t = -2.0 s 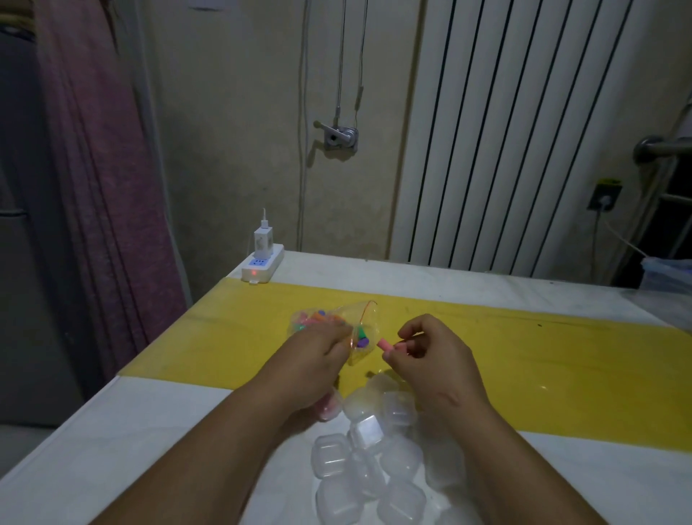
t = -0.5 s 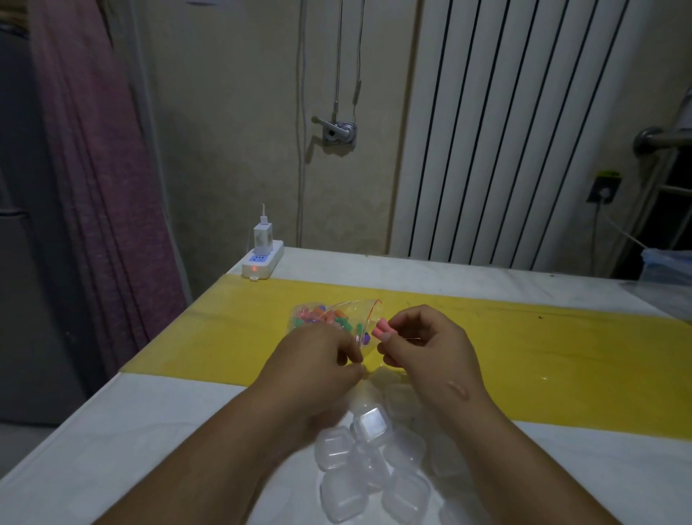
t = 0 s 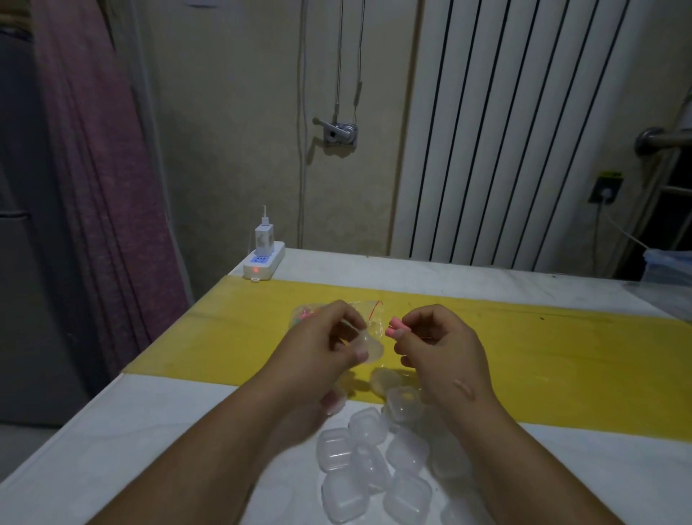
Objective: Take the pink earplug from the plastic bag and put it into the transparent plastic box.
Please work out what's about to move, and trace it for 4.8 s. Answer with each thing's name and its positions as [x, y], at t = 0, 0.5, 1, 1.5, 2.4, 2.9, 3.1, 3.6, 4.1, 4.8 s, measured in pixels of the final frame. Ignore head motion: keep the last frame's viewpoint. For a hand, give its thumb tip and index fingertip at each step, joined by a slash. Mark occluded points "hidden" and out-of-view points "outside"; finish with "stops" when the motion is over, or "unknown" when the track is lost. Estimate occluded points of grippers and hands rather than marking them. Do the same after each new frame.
pink earplugs: [395, 328] [387, 340] [385, 345] [380, 346] [382, 339] [386, 337] [386, 339] [384, 342] hidden hidden
small transparent plastic box: [367, 347] [362, 331] [364, 337] [365, 325] [369, 326] [370, 326] [359, 326] [364, 329] [363, 328] [365, 338]
left hand: [364, 348]/[367, 330] [361, 344]/[368, 309] [363, 344]/[376, 299] [363, 340]/[365, 315] [365, 340]/[364, 294] [372, 349]/[369, 310] [371, 345]/[369, 304] [365, 344]/[367, 321] [372, 339]/[365, 321] [381, 343]/[367, 336]
right hand: [391, 321]/[399, 324] [399, 336]/[385, 333] [369, 344]/[371, 339] [392, 341]/[373, 340] [382, 327]/[368, 326] [391, 329]/[378, 326] [371, 337]/[368, 336] [387, 338]/[379, 332] [373, 330]/[365, 337] [373, 336]/[370, 338]

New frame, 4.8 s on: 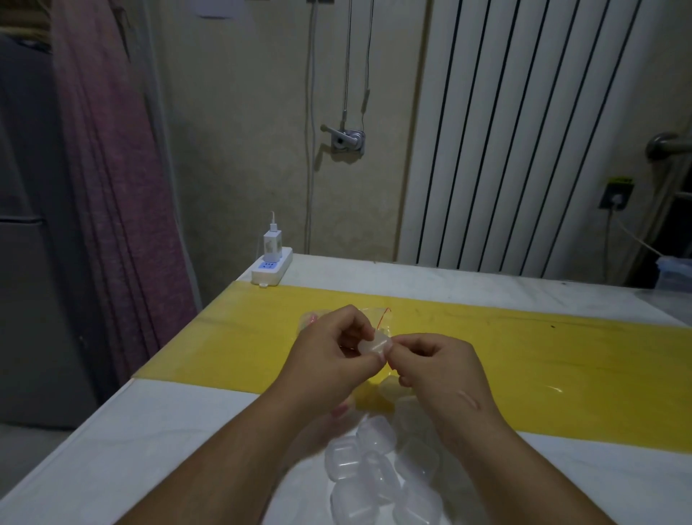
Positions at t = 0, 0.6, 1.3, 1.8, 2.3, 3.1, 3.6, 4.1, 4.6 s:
pink earplugs: hidden hidden [381, 341] [375, 343] [381, 346] [389, 345] [380, 347] [353, 379] [351, 379]
small transparent plastic box: [374, 345] [357, 347] [358, 345] [358, 343] [362, 342] [385, 338] [379, 342] [353, 376] [351, 378]
left hand: [390, 351]/[375, 343] [375, 360]/[378, 346] [375, 362]/[379, 332] [381, 359]/[380, 328] [382, 363]/[382, 320] [388, 342]/[388, 315] [374, 334]/[378, 320] [348, 358]/[357, 356] [324, 326]/[334, 312]
right hand: [382, 343]/[379, 345] [383, 341]/[381, 337] [385, 334]/[383, 332] [376, 333]/[377, 334] [385, 332]/[399, 323] [419, 315]/[389, 329] [382, 334]/[383, 337] [412, 325]/[398, 334] [413, 335]/[397, 329]

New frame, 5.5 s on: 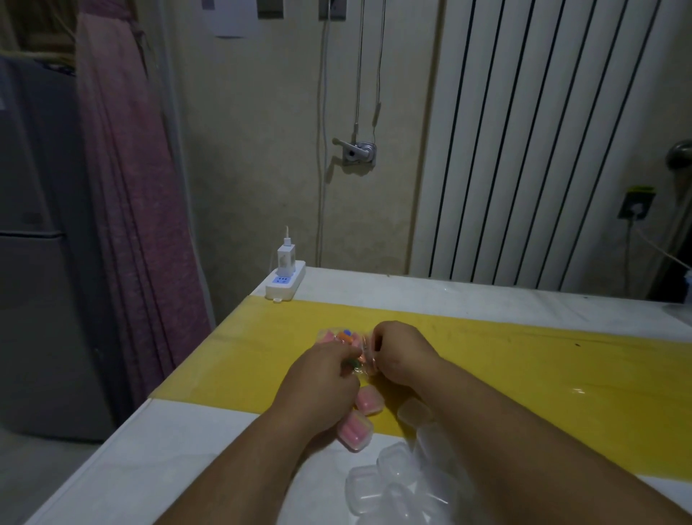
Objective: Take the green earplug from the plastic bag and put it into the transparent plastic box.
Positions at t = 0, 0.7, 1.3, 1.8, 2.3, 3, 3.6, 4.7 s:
green earplugs: hidden [418, 341] [424, 363] [400, 368] [401, 372] [420, 357] [420, 366] [407, 383]
small transparent plastic box: [397, 461] [397, 461] [397, 461] [397, 461] [397, 461] [401, 456] [392, 363] [396, 355]
clear plastic bag of earplugs: [349, 346] [366, 354] [359, 353] [359, 353] [359, 353] [359, 353] hidden hidden
left hand: [347, 365]/[364, 342] [352, 368]/[366, 340] [411, 383]/[423, 376] [385, 356]/[385, 347] [390, 361]/[389, 353] [417, 453]/[407, 426] [388, 372]/[397, 349] [393, 368]/[396, 345]
right hand: [380, 354]/[374, 353] [416, 333]/[417, 328] [413, 370]/[413, 356] [410, 375]/[409, 355] [401, 374]/[402, 363] [422, 358]/[422, 354] [429, 367]/[417, 353] [410, 352]/[395, 374]

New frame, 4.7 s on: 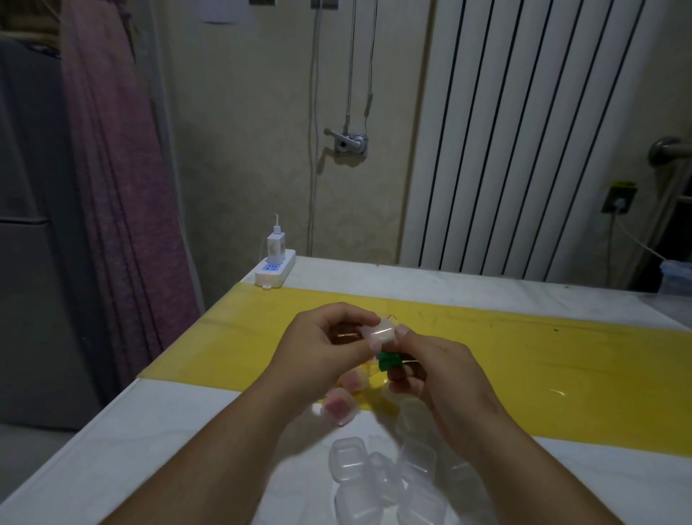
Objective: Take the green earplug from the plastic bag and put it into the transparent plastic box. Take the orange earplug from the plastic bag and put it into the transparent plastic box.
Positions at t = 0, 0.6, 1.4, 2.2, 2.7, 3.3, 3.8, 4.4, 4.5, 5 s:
green earplugs: [389, 360] [386, 366] [399, 326] [381, 339] [390, 338] [387, 345] [381, 344] [371, 413] stops
small transparent plastic box: [379, 333] [377, 341] [359, 343] [358, 338] [370, 331] [386, 339] [379, 342] [372, 413] stops
left hand: [376, 346]/[379, 323] [380, 340]/[380, 321] [376, 353]/[377, 322] [381, 363]/[380, 327] [357, 318]/[375, 311] [376, 342]/[388, 319] [372, 339]/[374, 324] [368, 378]/[383, 370] [348, 367]/[369, 346] [339, 336]/[341, 317]
right hand: [393, 331]/[378, 353] [386, 343]/[380, 367] [407, 329]/[400, 317] [388, 336]/[384, 337] [395, 335]/[396, 332] [420, 314]/[391, 327] [390, 329]/[381, 334] [406, 338]/[398, 338] [406, 342]/[395, 339] [397, 351]/[384, 345]

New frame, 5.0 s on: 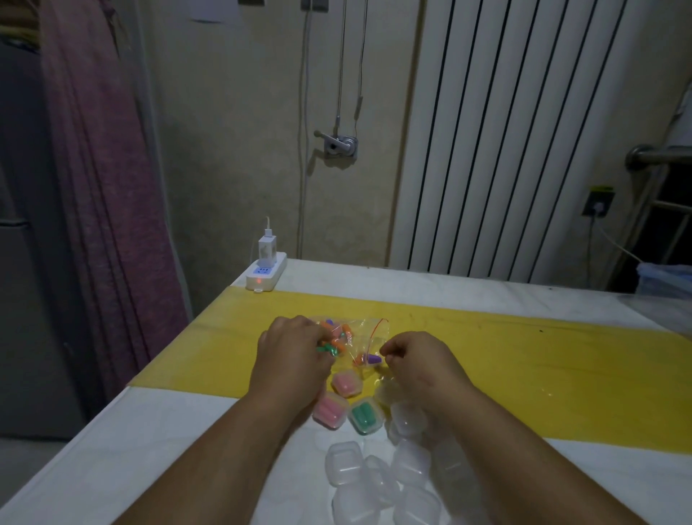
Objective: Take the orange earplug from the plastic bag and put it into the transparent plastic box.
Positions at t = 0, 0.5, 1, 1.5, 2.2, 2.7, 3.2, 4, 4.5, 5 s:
orange earplugs: hidden hidden hidden hidden [375, 338] [389, 353] [384, 352] [381, 350] [407, 338] [399, 350]
small transparent plastic box: [409, 419] [409, 419] [409, 419] [409, 419] [409, 419] [409, 419] [409, 419] [409, 419] [408, 412] [373, 345]
clear plastic bag of earplugs: [347, 339] [333, 338] [329, 335] [330, 336] [338, 338] hidden hidden hidden [339, 343] hidden
left hand: [333, 341]/[334, 322] [323, 340]/[326, 325] [316, 338]/[320, 341] [319, 338]/[323, 343] [322, 343]/[326, 340] [370, 344]/[375, 339] [372, 361]/[372, 350] [372, 362]/[370, 347] [424, 421]/[409, 394] [374, 361]/[385, 331]
right hand: [390, 354]/[377, 349] [359, 355]/[345, 354] [359, 338]/[347, 350] [341, 344]/[336, 346] [377, 344]/[373, 343] [373, 356]/[384, 339] [391, 353]/[391, 343] [380, 360]/[385, 348] [409, 341]/[414, 337] [412, 355]/[395, 342]

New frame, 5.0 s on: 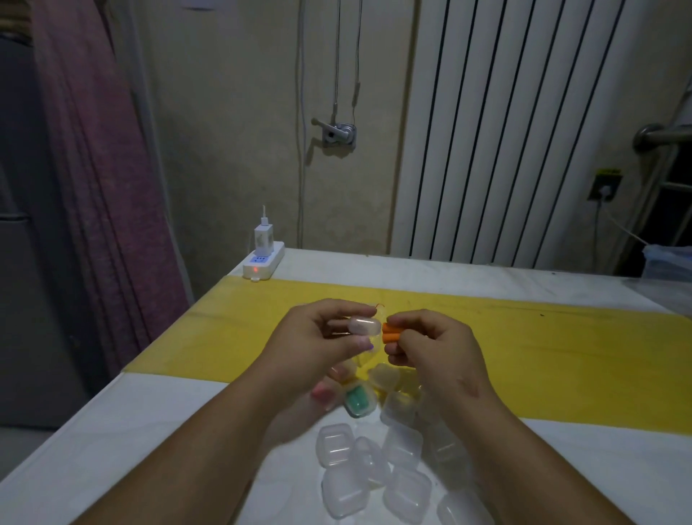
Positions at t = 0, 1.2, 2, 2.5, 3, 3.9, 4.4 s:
orange earplugs: [391, 332] [379, 342] [373, 351] [381, 344] [383, 342] [377, 347] [375, 352]
left hand: [365, 343]/[376, 312] [360, 343]/[366, 315] [368, 339]/[365, 315] [354, 337]/[367, 304] [360, 341]/[373, 310] [367, 334]/[360, 318] [367, 331]/[365, 310]
right hand: [405, 337]/[387, 324] [390, 314]/[372, 335] [371, 329]/[359, 344] [385, 319]/[371, 337] [386, 318]/[370, 328] [374, 323]/[368, 343] [374, 329]/[369, 347]

